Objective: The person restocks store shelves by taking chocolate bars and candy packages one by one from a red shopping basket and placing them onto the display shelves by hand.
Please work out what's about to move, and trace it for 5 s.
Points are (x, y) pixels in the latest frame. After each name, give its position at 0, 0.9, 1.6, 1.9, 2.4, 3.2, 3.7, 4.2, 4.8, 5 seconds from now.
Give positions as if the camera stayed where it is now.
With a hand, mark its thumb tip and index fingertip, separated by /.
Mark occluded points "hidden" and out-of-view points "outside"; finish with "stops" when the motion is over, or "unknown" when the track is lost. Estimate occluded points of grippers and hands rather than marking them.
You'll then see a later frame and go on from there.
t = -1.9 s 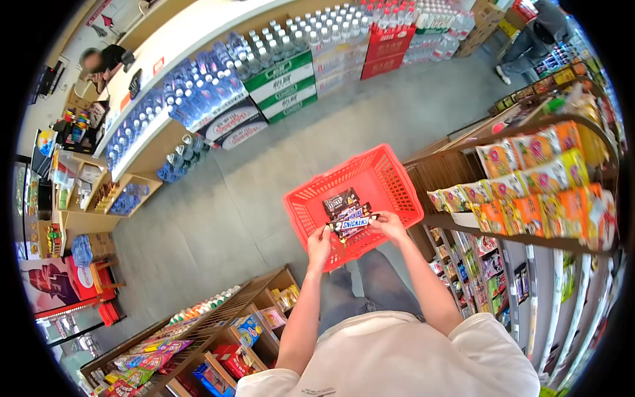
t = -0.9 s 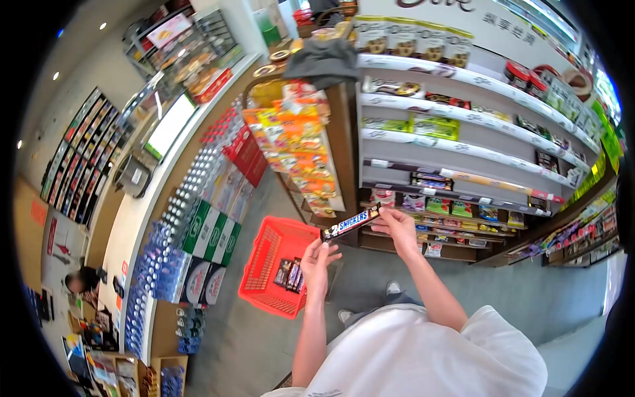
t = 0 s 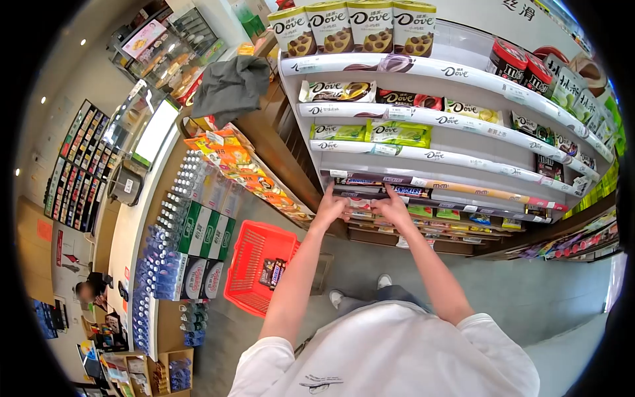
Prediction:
Snickers twin-pack bar: hidden hidden (273, 276) (273, 276) (273, 276) (278, 276) (242, 273) (242, 288) (309, 261) (363, 240)
left hand: (347, 199)/(331, 182) (340, 252)/(335, 242) (276, 315)/(280, 312) (247, 320)/(261, 323) (250, 312)/(252, 308) (272, 287)/(272, 288) (240, 291)/(237, 286) (231, 302)/(231, 301) (281, 266)/(283, 266) (338, 248)/(331, 239)
right hand: (374, 204)/(387, 185) (367, 235)/(367, 234) (293, 280)/(297, 279) (273, 277)/(278, 280) (259, 259)/(264, 259) (286, 268)/(285, 263) (248, 259)/(249, 254) (253, 270)/(256, 269) (338, 248)/(340, 250) (391, 236)/(390, 238)

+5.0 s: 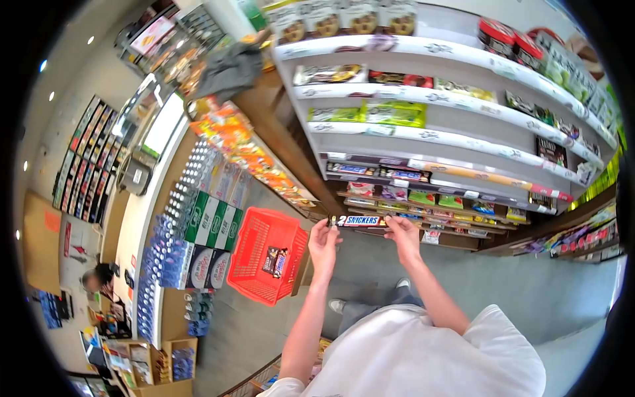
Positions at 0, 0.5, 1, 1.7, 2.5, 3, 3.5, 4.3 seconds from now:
Snickers twin-pack bar: (360, 221) (378, 192) (357, 169) stops
left hand: (335, 228)/(329, 220) (357, 203)/(349, 186) (345, 175)/(338, 160) (349, 187)/(337, 164) (366, 242)/(367, 240) (343, 251)/(348, 251) (265, 293)/(270, 292) (256, 286)/(261, 285)
right hand: (389, 218)/(388, 220) (394, 216)/(406, 196) (369, 181)/(390, 165) (367, 187)/(378, 164) (413, 223)/(413, 219) (382, 243)/(384, 237) (304, 270)/(307, 265) (269, 243)/(273, 240)

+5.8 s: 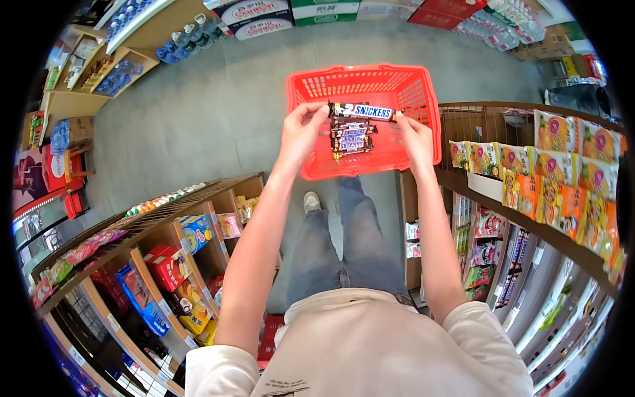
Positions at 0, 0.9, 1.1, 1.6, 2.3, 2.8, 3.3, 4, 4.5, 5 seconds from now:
Snickers twin-pack bar: (363, 111) (425, 290) (447, 316) (451, 363) (438, 372) (460, 357) (463, 355) (480, 372) (484, 366) (483, 366)
left hand: (325, 108)/(327, 104) (344, 270)/(350, 253) (404, 300)/(409, 293) (443, 359)/(445, 354) (441, 370)/(442, 364) (465, 352)/(465, 347) (467, 351)/(472, 339) (478, 373)/(491, 364) (482, 369)/(492, 361) (473, 359)/(475, 357)
right hand: (400, 112)/(393, 118) (476, 306)/(461, 291) (480, 332)/(470, 319) (456, 375)/(451, 368) (436, 383)/(435, 378) (455, 373)/(453, 367) (455, 369)/(452, 366) (467, 379)/(473, 384) (473, 373)/(476, 375) (470, 369)/(472, 366)

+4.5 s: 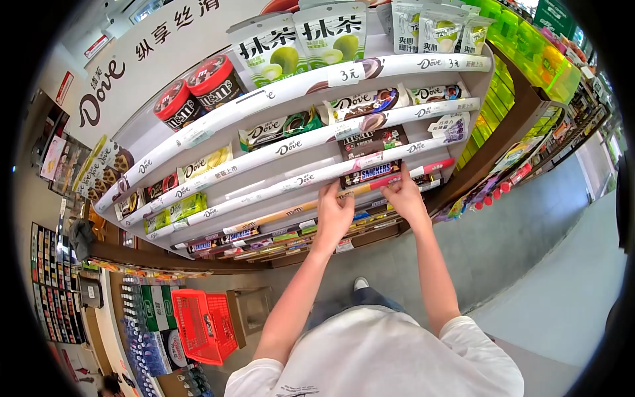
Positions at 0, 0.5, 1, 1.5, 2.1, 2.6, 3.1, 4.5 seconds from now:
Snickers twin-pack bar: hidden hidden hidden hidden (185, 340) (215, 326) (205, 325) (209, 328)
left hand: (350, 196)/(339, 179) (301, 254)/(301, 249) (212, 338)/(211, 333) (204, 384)/(204, 380) (198, 365)/(202, 362) (218, 334)/(221, 340) (208, 336)/(212, 338) (199, 345)/(200, 342)
right hand: (384, 190)/(406, 165) (344, 230)/(343, 224) (234, 313)/(229, 305) (198, 352)/(196, 347) (181, 322)/(182, 320) (215, 316)/(214, 308) (204, 315)/(204, 311) (215, 316)/(214, 310)

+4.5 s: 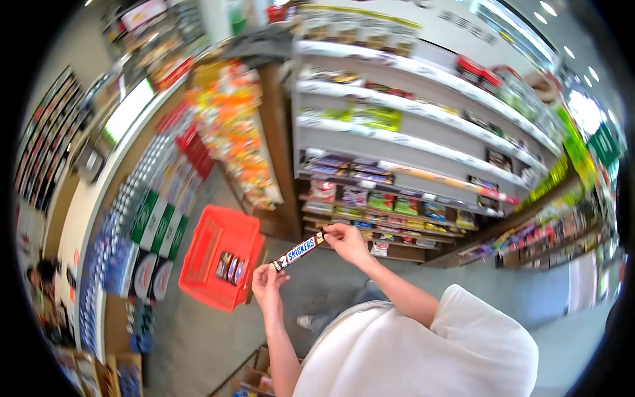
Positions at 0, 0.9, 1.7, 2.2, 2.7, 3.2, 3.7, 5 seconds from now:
Snickers twin-pack bar: (483, 185) (483, 185) (484, 184) (473, 181) stops
Snickers twin-pack bar: (299, 251) (434, 168) stops
left hand: (271, 267)/(271, 266) (429, 174)/(413, 160) (481, 197)/(478, 176) (473, 192)/(468, 173) (434, 195)/(425, 186) (291, 259)/(290, 257) (233, 288)/(236, 285) (233, 284)/(235, 290)
right hand: (327, 236)/(324, 231) (456, 182)/(462, 170) (497, 193)/(501, 189) (487, 185)/(488, 182) (487, 188)/(489, 182) (381, 217)/(379, 218) (288, 254)/(292, 259) (240, 254)/(244, 254)

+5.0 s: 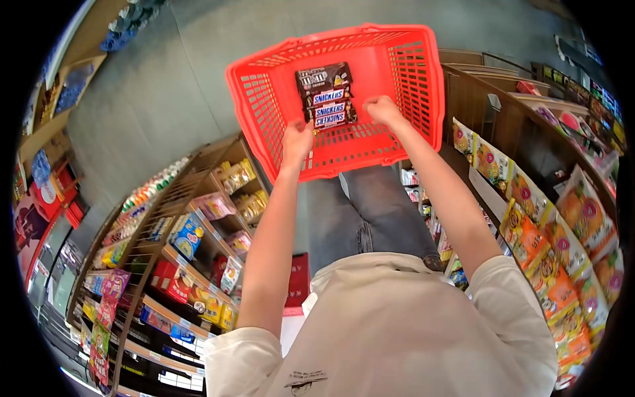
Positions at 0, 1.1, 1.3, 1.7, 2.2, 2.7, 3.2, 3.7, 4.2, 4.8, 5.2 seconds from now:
Snickers single bar: (328, 97) (351, 187) (367, 239) (412, 314) (457, 323) (467, 333) (469, 336) (465, 309) (527, 293) (528, 284) (528, 284)
left hand: (308, 122)/(299, 121) (367, 228)/(370, 196) (373, 264)/(380, 240) (415, 329)/(422, 315) (457, 337)/(461, 327) (472, 344)/(474, 335) (459, 359)/(472, 344) (451, 324)/(466, 306) (517, 311)/(537, 294) (502, 322)/(515, 310) (459, 320)/(466, 305)
right hand: (364, 106)/(365, 106) (365, 208)/(349, 193) (371, 283)/(374, 247) (434, 326)/(434, 312) (456, 335)/(459, 324) (462, 343)/(462, 339) (463, 343)/(464, 337) (455, 328)/(464, 312) (501, 312)/(514, 302) (501, 315)/(513, 306) (466, 315)/(473, 302)

